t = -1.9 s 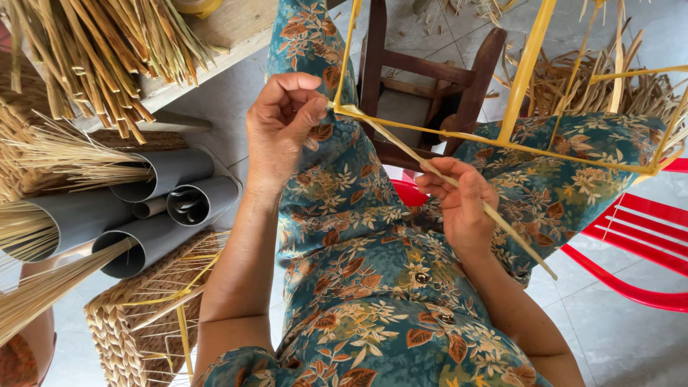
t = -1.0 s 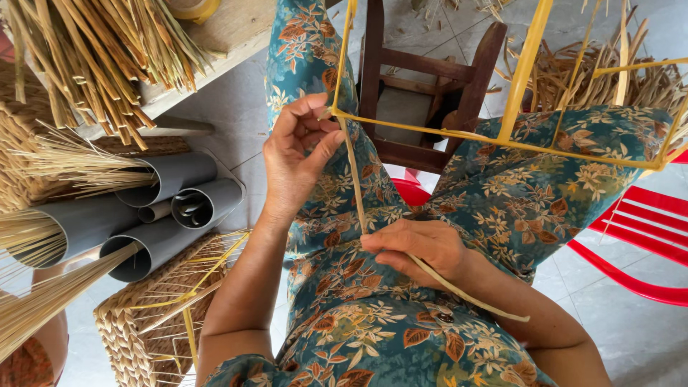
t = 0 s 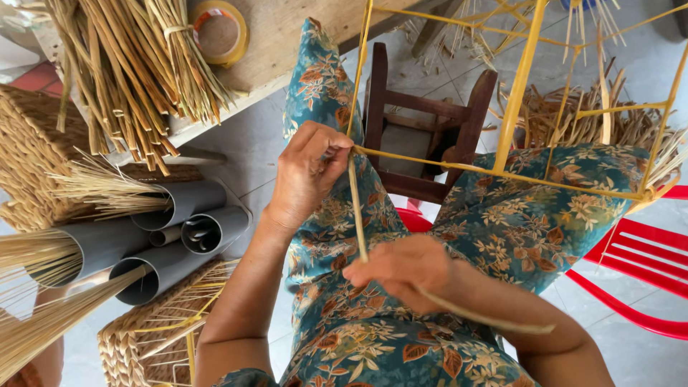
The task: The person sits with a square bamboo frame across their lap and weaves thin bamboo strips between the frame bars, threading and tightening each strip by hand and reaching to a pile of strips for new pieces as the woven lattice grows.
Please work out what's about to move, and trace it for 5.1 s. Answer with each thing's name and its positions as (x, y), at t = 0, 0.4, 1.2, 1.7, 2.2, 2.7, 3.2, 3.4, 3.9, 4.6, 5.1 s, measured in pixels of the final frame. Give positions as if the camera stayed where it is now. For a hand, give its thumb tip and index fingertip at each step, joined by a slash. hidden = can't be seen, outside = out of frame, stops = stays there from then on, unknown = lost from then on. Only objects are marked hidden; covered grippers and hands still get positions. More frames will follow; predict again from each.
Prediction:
yellow box-shaped basket frame: (516, 99) (534, 102) (514, 110) (524, 87) (501, 115) (466, 104) (471, 106) (478, 107) (503, 125) (511, 114) (504, 127)
flat tan reed strip: (392, 274) (404, 79) (374, 196) (396, 71) (361, 86) (336, 65) (334, 59) (340, 54) (359, 86) (368, 86) (357, 103)
thin pale bamboo stick: hidden hidden hidden hidden hidden hidden (642, 236) (679, 231) (531, 107) (388, 96) (364, 124)
left hand: (344, 148)/(344, 140) (349, 156)/(356, 140) (350, 149)/(368, 133) (362, 138)/(366, 121) (346, 138)/(340, 145) (333, 135)/(330, 131) (331, 137)/(331, 131) (336, 138)/(337, 129) (353, 133)/(353, 131) (356, 134)/(358, 128) (356, 130)/(353, 117)
right hand: (382, 272)/(362, 269) (498, 33)/(465, 23) (370, 185)/(361, 193) (464, 97)/(446, 89) (543, 180)/(530, 164) (624, 236)/(610, 240) (642, 243)/(633, 240) (666, 240)/(661, 241) (506, 115)/(508, 115) (409, 64)/(404, 72) (366, 112)/(370, 111)

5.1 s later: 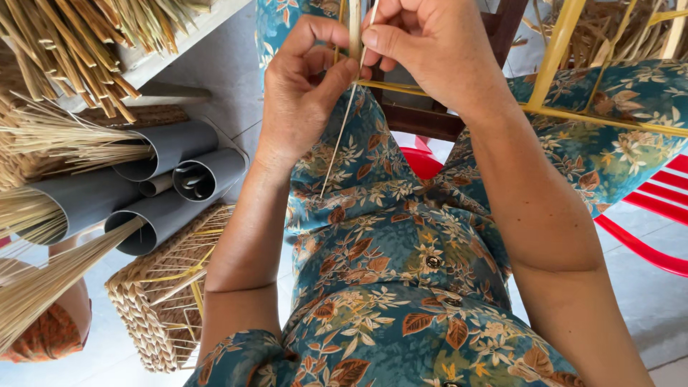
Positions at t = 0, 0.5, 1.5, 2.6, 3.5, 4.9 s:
yellow box-shaped basket frame: (557, 48) (560, 35) (564, 32) (563, 29) (564, 29) (576, 16)
flat tan reed strip: (355, 22) outside (379, 9) (394, 7) (412, 3) outside
thin pale bamboo stick: (364, 52) (367, 32) (368, 33) (362, 32) (356, 31) (363, 10)
left hand: (355, 61)/(349, 42) (351, 59)/(333, 56) (355, 68)/(364, 69) (366, 68)/(353, 67) (380, 68)/(359, 63) (380, 70)/(383, 81)
right hand: (368, 35)/(372, 33) (363, 49)/(369, 48) (363, 66)/(369, 63) (391, 96)/(401, 49) (400, 115)/(397, 77) (625, 47)/(582, 9)

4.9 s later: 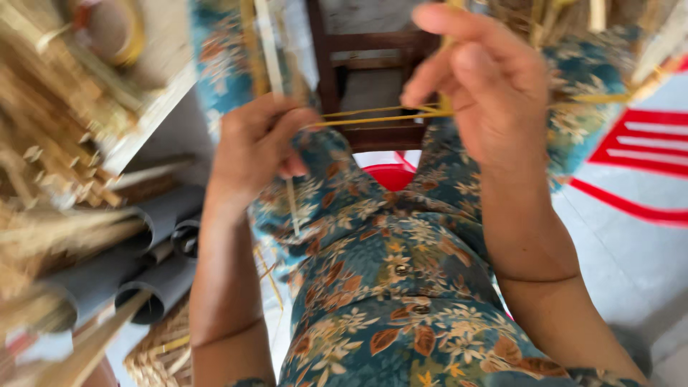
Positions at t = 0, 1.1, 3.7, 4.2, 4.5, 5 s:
yellow box-shaped basket frame: (451, 32) (410, 38) (445, 66) (445, 51) stops
flat tan reed strip: (292, 54) (252, 25) (299, 77) (292, 59) (292, 57) (308, 83)
thin pale bamboo stick: (273, 70) (233, 70) (284, 98) (282, 84) (284, 84) (287, 88)
thin pale bamboo stick: hidden hidden (315, 92) (311, 77) stops
left hand: (302, 114)/(310, 122) (282, 119)/(283, 119) (300, 98)/(296, 100) (301, 99)/(292, 92) (303, 101)/(294, 89) (303, 106)/(319, 106)
right hand: (480, 55)/(444, 30) (597, 126)/(595, 131) (322, 38)/(322, 57) (314, 47)/(316, 46) (331, 65)/(324, 45) (313, 124)/(309, 76)

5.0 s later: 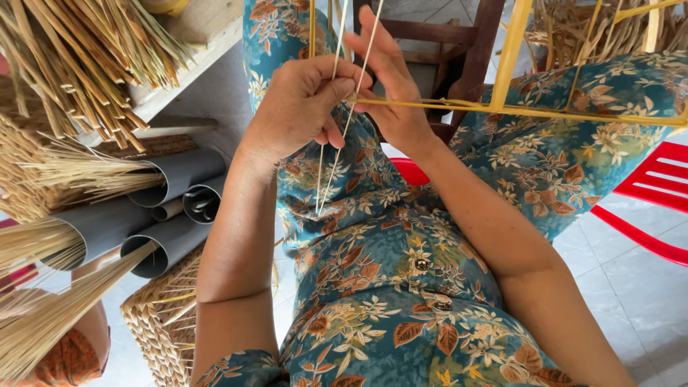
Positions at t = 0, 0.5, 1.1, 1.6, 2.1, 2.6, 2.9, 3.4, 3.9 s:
yellow box-shaped basket frame: (513, 47) (514, 49) (513, 48) (515, 50) (514, 46) (516, 40) (522, 34) (517, 10) (466, 26)
flat tan reed strip: (358, 59) (394, 131) (382, 38) (403, 155) (383, 35) (408, 154) (438, 124) (457, 2) outside
thin pale bamboo stick: (337, 59) (339, 61) (335, 59) (337, 60) (346, 61) (340, 51) (343, 44) (302, 28) (306, 40)
thin pale bamboo stick: (367, 56) (352, 58) (352, 56) (354, 60) (365, 56) (360, 48) (369, 41) (334, 42) (314, 10)
left hand: (349, 81)/(364, 84) (352, 84)/(353, 94) (365, 88)/(352, 94) (358, 100)/(364, 94) (371, 86)/(360, 103) (356, 85)/(361, 82) (340, 91)/(336, 53) (364, 98)/(366, 96) (343, 95)/(341, 98)
right hand: (352, 103)/(359, 52) (389, 127)/(381, 133) (393, 116)/(378, 107) (389, 128)/(377, 134) (389, 110)/(393, 71) (404, 129)/(388, 132) (430, 93)/(397, 84) (496, 22)/(458, 11) (659, 160)/(651, 161)

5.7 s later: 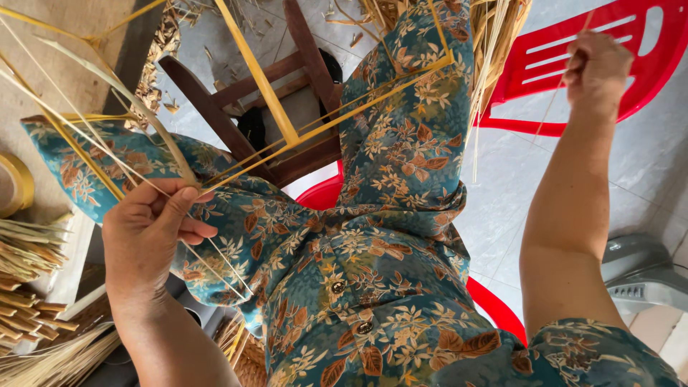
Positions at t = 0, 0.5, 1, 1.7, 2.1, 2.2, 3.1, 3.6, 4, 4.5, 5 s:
yellow box-shaped basket frame: (258, 75) (276, 89) (281, 90) (270, 93) (273, 97) (273, 100) (270, 87) (271, 82) (270, 82) (261, 88) (269, 75)
flat tan reed strip: (134, 102) (176, 127) (177, 140) (178, 137) (179, 143) (181, 147) (169, 139) (166, 130) (175, 138) (287, 198) (195, 109)
thin pale bamboo stick: (113, 156) (140, 173) (137, 168) (138, 165) (138, 165) (137, 165) (133, 158) (141, 163) (139, 163) (136, 164) (142, 157)
thin pale bamboo stick: (86, 124) (161, 164) (171, 168) (171, 166) (174, 167) (175, 169) (170, 161) (171, 157) (170, 157) (160, 162) (172, 149)
thin pale bamboo stick: (581, 38) (425, 47) (195, 126) (201, 142) (201, 143) (202, 144) (201, 161) (210, 149) (200, 148) (177, 166) (182, 148)
left hand: (186, 189)/(193, 187) (198, 179)/(200, 179) (196, 176)/(195, 181) (198, 175)/(196, 177) (197, 173)/(194, 174) (196, 173)/(192, 173) (196, 173)/(182, 174) (195, 170)/(206, 159) (193, 176)/(213, 166) (196, 179)/(198, 178) (211, 166)/(213, 170)
right hand: (581, 32)/(577, 35) (445, 12)/(442, 23) (193, 108)/(192, 118) (207, 147)/(205, 135) (204, 149)/(208, 144) (206, 150)/(210, 146) (223, 155)/(221, 147) (241, 164)/(218, 137) (217, 165)/(201, 150) (260, 185)/(267, 194) (250, 172)/(234, 149)

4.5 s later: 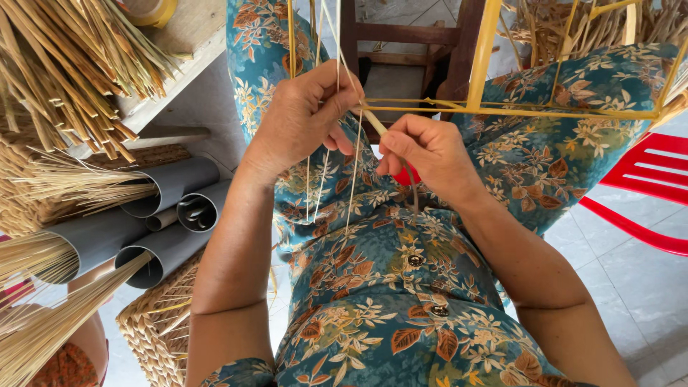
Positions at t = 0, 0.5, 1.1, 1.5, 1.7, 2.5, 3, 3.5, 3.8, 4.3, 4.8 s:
yellow box-shaped basket frame: (484, 47) (486, 40) (484, 45) (484, 46) (483, 47) (484, 46) (486, 30) (443, 20) (443, 7) (447, 9) (444, 20)
flat tan reed strip: (404, 161) (391, 32) (401, 160) (397, 38) (397, 40) (413, 150) (385, 55) (353, 37) (350, 27) (355, 35) (353, 35)
thin pale bamboo stick: (318, 52) (316, 48) (315, 52) (315, 53) (317, 52) (316, 57) (306, 28) (284, 21) (285, 7) (286, 1) (286, 11)
thin pale bamboo stick: (339, 62) (344, 56) (346, 56) (344, 57) (346, 58) (351, 38) (314, 43) outside outside outside outside
thin pale bamboo stick: (349, 75) (353, 61) (357, 60) (359, 62) (364, 61) (367, 60) (343, 177) outside outside outside outside
thin pale bamboo stick: hidden hidden hidden hidden hidden hidden hidden hidden hidden (619, 165) (634, 171)
left hand: (358, 97)/(358, 97) (367, 92)/(362, 97) (366, 105)/(372, 84) (375, 98)/(365, 90) (376, 95)/(365, 91) (368, 102)/(362, 47) (374, 100)/(374, 103) (346, 99)/(345, 102) stops
right hand: (390, 135)/(385, 146) (387, 118)/(383, 89) (388, 135)/(384, 151) (412, 117)/(386, 119) (392, 112)/(401, 61) (405, 134)/(395, 135) (489, 77)/(456, 62) (616, 149)/(610, 150) (601, 142)/(605, 152) (627, 155)/(622, 158) (638, 163)/(633, 165)

